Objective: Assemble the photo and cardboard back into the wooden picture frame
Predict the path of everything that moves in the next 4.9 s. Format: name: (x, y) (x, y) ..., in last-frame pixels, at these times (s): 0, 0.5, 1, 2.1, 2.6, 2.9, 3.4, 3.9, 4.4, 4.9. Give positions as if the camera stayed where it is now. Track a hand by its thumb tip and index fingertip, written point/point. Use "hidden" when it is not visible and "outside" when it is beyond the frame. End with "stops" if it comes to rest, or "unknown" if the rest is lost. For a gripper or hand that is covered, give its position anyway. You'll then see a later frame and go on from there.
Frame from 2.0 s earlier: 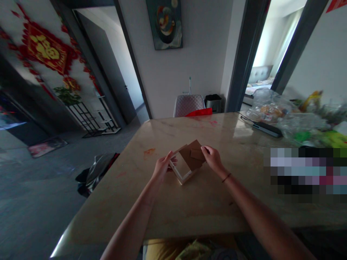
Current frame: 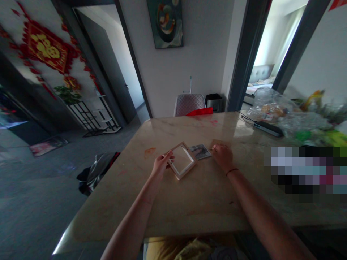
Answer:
printed photo: (200, 152) (200, 151) (200, 153) (199, 148) (202, 144) (197, 154) (192, 160) (193, 160) (189, 161) (198, 149)
left hand: (173, 151)/(173, 155) (173, 152)/(174, 156) (167, 150)/(167, 153) (171, 151)/(171, 156) (171, 151)/(171, 156) (173, 151)/(175, 156) (179, 154)/(179, 157) (181, 158)/(179, 158) (180, 158)/(178, 159) (177, 154)/(176, 157)
right hand: (214, 148)/(214, 150) (201, 158)/(208, 153) (207, 151)/(207, 153) (203, 150)/(206, 152) (210, 143)/(211, 146) (203, 146)/(201, 147) (199, 149)/(197, 152) (198, 149)/(197, 151) (194, 153)/(193, 155) (203, 148)/(202, 139)

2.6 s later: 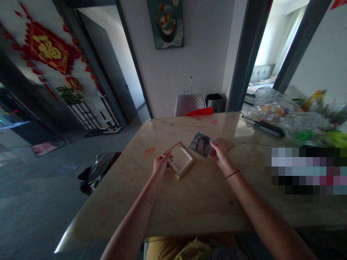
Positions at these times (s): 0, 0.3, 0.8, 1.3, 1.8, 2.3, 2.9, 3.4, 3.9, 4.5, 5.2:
printed photo: (202, 144) (197, 154) (193, 160) (193, 159) (189, 161) (198, 149) (186, 151) (185, 152) (186, 151) (187, 160) (196, 151)
left hand: (171, 151)/(171, 156) (174, 151)/(175, 156) (179, 154)/(179, 157) (181, 158)/(179, 158) (181, 158)/(178, 159) (177, 154)/(176, 157) (178, 153)/(179, 157) (174, 151)/(178, 156) (180, 156)/(180, 156) (178, 154)/(178, 158) (177, 155)/(174, 148)
right hand: (210, 143)/(211, 146) (204, 146)/(201, 147) (199, 149)/(198, 152) (198, 149)/(197, 151) (194, 153)/(193, 155) (203, 148)/(202, 139) (189, 159)/(186, 152) (191, 159)/(187, 152) (191, 160)/(184, 151) (195, 152)/(192, 149) (206, 145)/(203, 143)

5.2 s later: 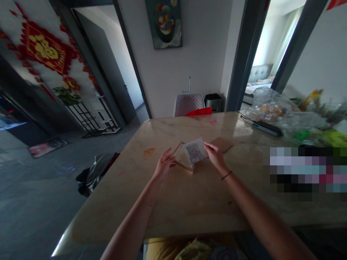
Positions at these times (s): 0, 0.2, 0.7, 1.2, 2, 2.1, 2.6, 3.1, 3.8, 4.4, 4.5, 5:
wooden picture frame: (184, 157) (185, 160) (186, 161) (186, 162) (186, 162) (186, 161) (184, 163) (182, 163) stops
printed photo: (195, 151) (193, 153) (194, 153) (189, 157) (186, 160) (186, 160) (184, 162) stops
brown cardboard backing with stand: (221, 144) (221, 144) (221, 144) (221, 144) (221, 144) (221, 144) (221, 144) (221, 144) (220, 145) (206, 151) (205, 151) (203, 141)
right hand: (205, 146)/(202, 143) (202, 147)/(199, 144) (203, 147)/(200, 144) (198, 149)/(195, 147) (192, 156)/(191, 151) (193, 156)/(192, 149) (193, 157)/(192, 153) (192, 162)/(190, 151) (210, 151)/(210, 144) (201, 154)/(206, 147) (201, 157)/(208, 147) (208, 150)/(207, 150)

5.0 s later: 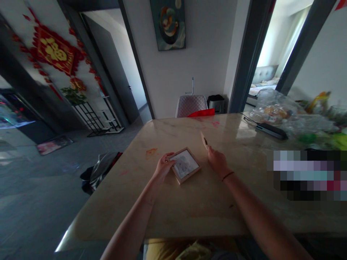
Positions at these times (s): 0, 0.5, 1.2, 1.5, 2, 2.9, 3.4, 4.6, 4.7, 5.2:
brown cardboard backing with stand: (205, 142) (203, 145) (185, 161) (185, 161) (185, 161) (184, 164) (185, 163) (195, 166) (194, 167) (197, 174)
right hand: (210, 152)/(209, 152) (215, 144)/(211, 147) (195, 155)/(193, 154) (192, 159)/(192, 152) (193, 161)/(192, 145) (194, 161)/(195, 160) (196, 161)/(194, 159) (198, 153)/(195, 152) (199, 155)/(195, 154) (193, 160)/(198, 159)

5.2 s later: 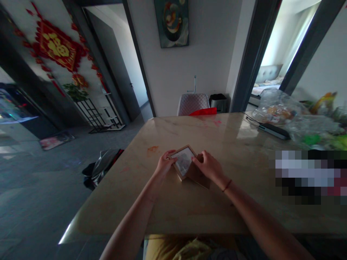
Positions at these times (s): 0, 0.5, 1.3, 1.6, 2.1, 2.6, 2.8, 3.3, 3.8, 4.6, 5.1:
wooden picture frame: (184, 162) (185, 162) (184, 163) (184, 163) (185, 164) (185, 163) (185, 163) (185, 163) (186, 162) (191, 155) (191, 156)
brown cardboard backing with stand: (198, 173) (204, 153) (185, 163) (185, 162) (185, 161) (185, 162) (185, 162) (185, 162) (186, 161) (191, 155) (191, 156)
left hand: (178, 158)/(176, 151) (178, 159)/(175, 151) (178, 159)/(176, 151) (177, 157)/(176, 152) (176, 155)/(175, 153) (175, 154)/(175, 153) (176, 157)/(175, 152) (176, 157)/(175, 151) (177, 155)/(175, 148) (186, 168)/(182, 154) (187, 168)/(181, 154)
right hand: (194, 158)/(199, 158) (208, 149)/(208, 141) (193, 165)/(183, 163) (190, 164)/(182, 161) (187, 167)/(183, 163) (185, 167)/(180, 161) (186, 168)/(180, 162) (195, 162)/(193, 155) (195, 169)/(193, 160) (198, 156)/(199, 152) (200, 151)/(199, 154)

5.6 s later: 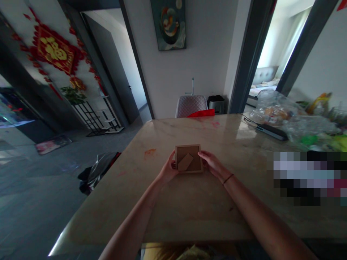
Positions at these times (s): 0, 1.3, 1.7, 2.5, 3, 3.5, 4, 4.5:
left hand: (185, 172)/(176, 150) (180, 171)/(182, 153) (183, 171)/(181, 152) (186, 167)/(183, 155) (188, 169)/(190, 156) (185, 166)/(190, 156) (186, 167)/(192, 159) (188, 168)/(193, 161)
right hand: (198, 154)/(196, 153) (197, 155)/(196, 152) (199, 154)/(198, 154) (198, 155)/(198, 153) (198, 154)/(197, 154) (203, 148)/(200, 150) (193, 157)/(199, 164) (196, 156)/(201, 153)

